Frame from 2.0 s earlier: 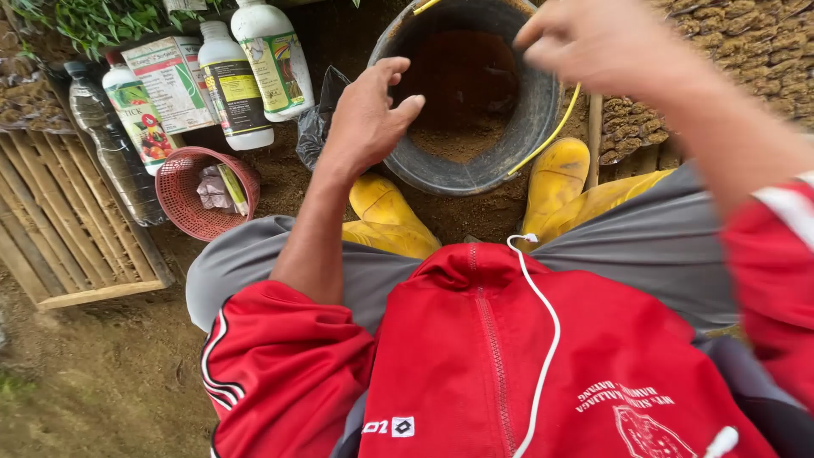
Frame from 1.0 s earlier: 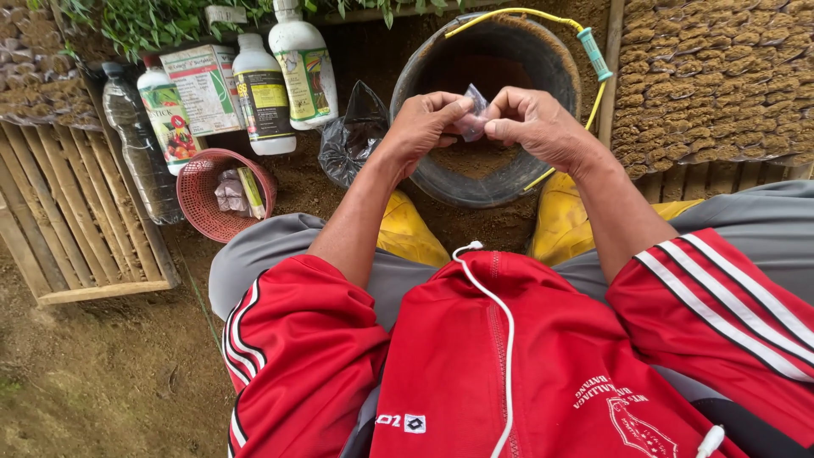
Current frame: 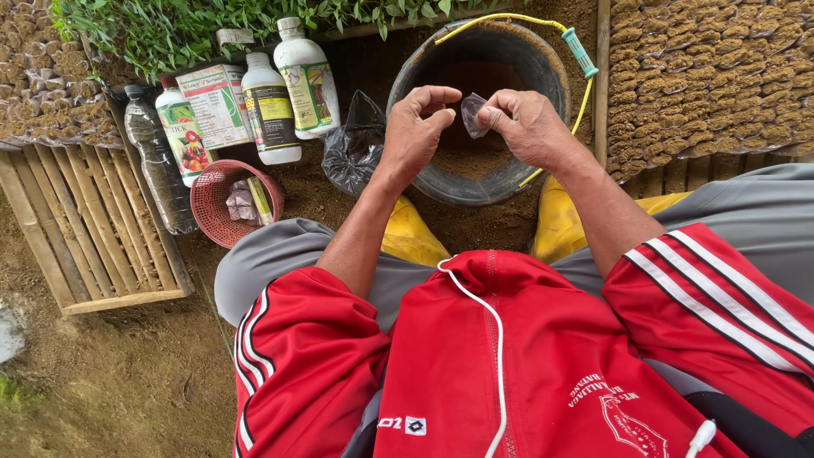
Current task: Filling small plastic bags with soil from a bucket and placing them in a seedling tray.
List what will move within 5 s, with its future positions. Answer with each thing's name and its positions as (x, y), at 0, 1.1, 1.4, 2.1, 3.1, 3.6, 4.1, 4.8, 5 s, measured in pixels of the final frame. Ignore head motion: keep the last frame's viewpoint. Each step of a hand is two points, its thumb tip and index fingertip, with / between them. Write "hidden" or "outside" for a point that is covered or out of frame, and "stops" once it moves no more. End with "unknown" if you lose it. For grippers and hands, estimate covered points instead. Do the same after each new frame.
small clear plastic seedling bag: (474, 116) (472, 121) (470, 116) (475, 121) (478, 122) (439, 98) (434, 102) (441, 110) (448, 112)
left hand: (451, 116)/(459, 97) (455, 130)/(465, 111) (454, 131)/(460, 119) (455, 132)/(467, 118) (467, 142)/(482, 115) (434, 126)/(441, 98) (438, 134)/(440, 108) (431, 138)/(444, 110) (434, 141)/(448, 117)
right hand: (478, 113)/(481, 129) (479, 126)/(483, 125) (478, 125)/(484, 124) (478, 127)/(481, 125) (483, 127)/(482, 120) (456, 133)/(455, 92) (443, 119)/(449, 110) (455, 145)/(459, 151) (477, 84)/(474, 100)

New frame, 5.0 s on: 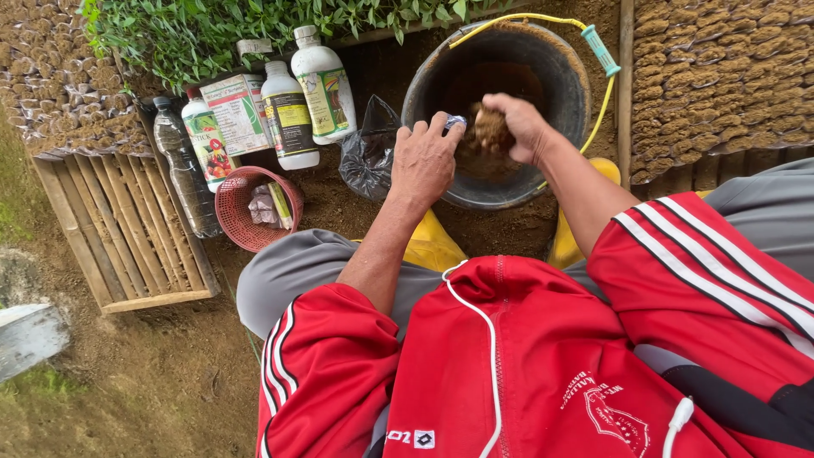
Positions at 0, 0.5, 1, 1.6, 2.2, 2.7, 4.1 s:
left hand: (442, 152)/(456, 128) (450, 149)/(464, 132) (450, 144)/(463, 119) (450, 149)/(465, 124) (447, 142)/(460, 118) (446, 145)/(452, 123) (476, 134)/(470, 112)
right hand: (485, 95)/(483, 110) (481, 54)/(469, 76) (471, 68)/(460, 74) (458, 169)/(476, 163) (504, 71)/(493, 78) (474, 123)/(452, 118) (467, 89)/(456, 67)

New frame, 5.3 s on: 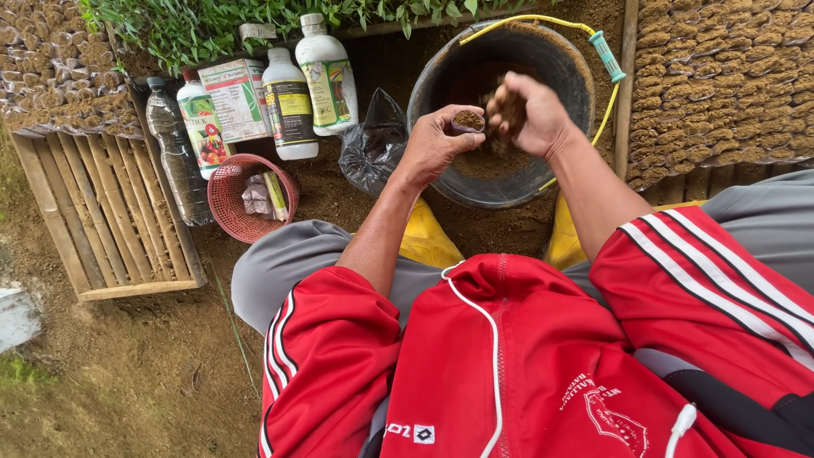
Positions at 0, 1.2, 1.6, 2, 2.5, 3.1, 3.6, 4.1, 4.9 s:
small clear plastic seedling bag: (467, 122) (450, 107) (454, 106) (456, 126) (564, 12) (754, 188) (654, 188) (620, 193) (643, 190)
left hand: (481, 143)/(482, 114) (475, 124)/(473, 100) (470, 132)/(462, 87) (467, 150)/(470, 91) (466, 144)/(455, 85) (463, 137)/(452, 94) (478, 143)/(461, 105) (476, 151)/(456, 115) (479, 154)/(462, 118)
right hand: (508, 78)/(506, 97) (477, 90)/(447, 108) (477, 128)/(465, 82) (465, 144)/(478, 126) (568, 6)/(586, 17) (761, 193)/(757, 196) (658, 185)/(648, 201) (633, 196)/(625, 197) (652, 198)/(652, 192)

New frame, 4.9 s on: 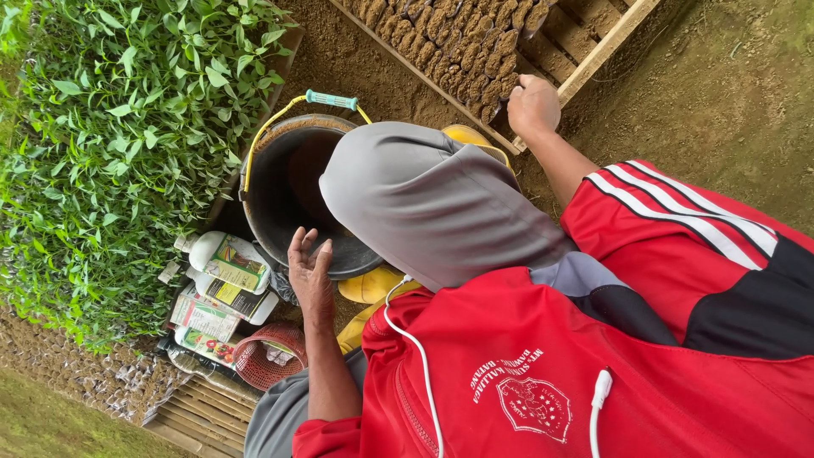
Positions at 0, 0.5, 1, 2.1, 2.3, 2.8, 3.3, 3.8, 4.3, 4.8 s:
left hand: (328, 249)/(302, 230) (318, 253)/(298, 231) (261, 298)/(231, 272) (285, 249)/(292, 234) (277, 245)/(282, 243) (288, 233)/(297, 226) (272, 237)/(279, 231) (292, 245)/(282, 225) (282, 234)/(289, 230) (268, 239)/(281, 231)
right hand: (522, 91)/(522, 79) (545, 45)/(542, 49) (300, 156)/(292, 149) (289, 230)/(291, 230) (284, 231)/(290, 232) (297, 229)/(299, 230) (290, 229)/(294, 216) (293, 218)/(300, 217) (308, 217)/(278, 209) (292, 221)/(300, 220)

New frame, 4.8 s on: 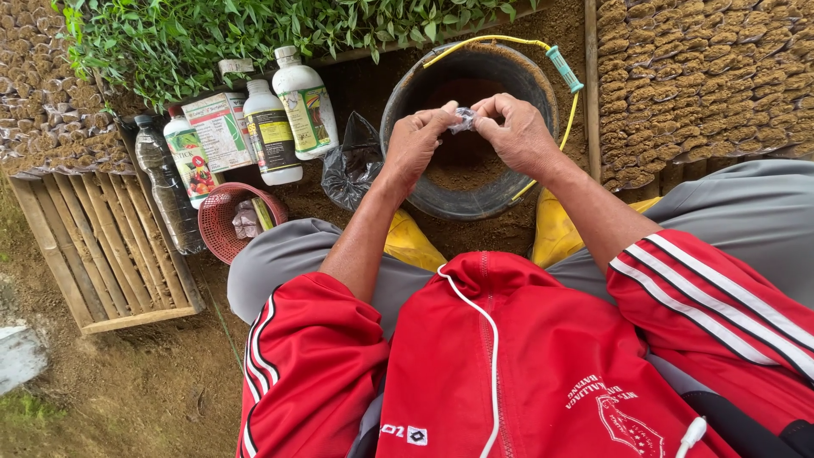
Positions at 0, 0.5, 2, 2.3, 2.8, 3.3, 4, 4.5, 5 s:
small clear plastic seedling bag: (462, 120) (465, 119) (428, 93) (423, 86) (425, 83) (427, 91) (441, 121) hidden hidden
left hand: (459, 117)/(460, 122) (450, 127)/(457, 119) (422, 114)/(426, 87) (420, 108)/(421, 82) (423, 107)/(422, 81) (426, 115)/(424, 86) (432, 143)/(438, 117) (450, 152)/(454, 136) (449, 153)/(457, 136)
right hand: (478, 125)/(480, 129) (478, 123)/(479, 132) (470, 107)/(472, 86) (458, 124)/(469, 89) (443, 151)/(453, 153) (438, 163)/(459, 170) (493, 94)/(477, 99) (476, 59)/(462, 75) (469, 66)/(464, 93)

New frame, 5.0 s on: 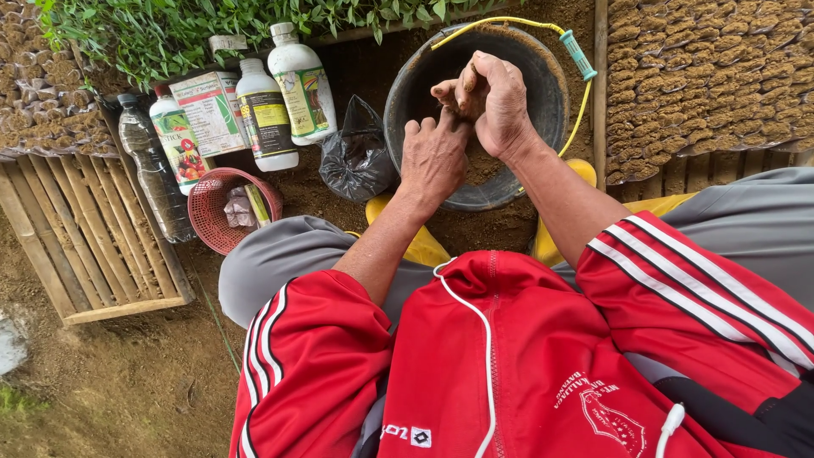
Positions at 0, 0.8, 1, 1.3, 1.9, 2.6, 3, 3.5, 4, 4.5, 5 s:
left hand: (451, 145)/(460, 127) (439, 143)/(453, 118) (443, 144)/(457, 117) (437, 147)/(449, 122) (436, 142)/(442, 117) (445, 140)/(453, 122) (432, 134)/(430, 97) (463, 143)/(465, 121) (464, 142)/(460, 112) (480, 140)/(479, 117) (484, 137)/(474, 111)
right hand: (480, 57)/(473, 86) (458, 173)/(461, 163) (460, 178)/(470, 169) (465, 110)/(463, 121) (482, 119)/(448, 110) (456, 139)/(431, 106) (456, 120)/(450, 104) (445, 113)/(438, 102) (456, 175)/(447, 157) (457, 175)/(459, 158) (470, 94)/(480, 117)

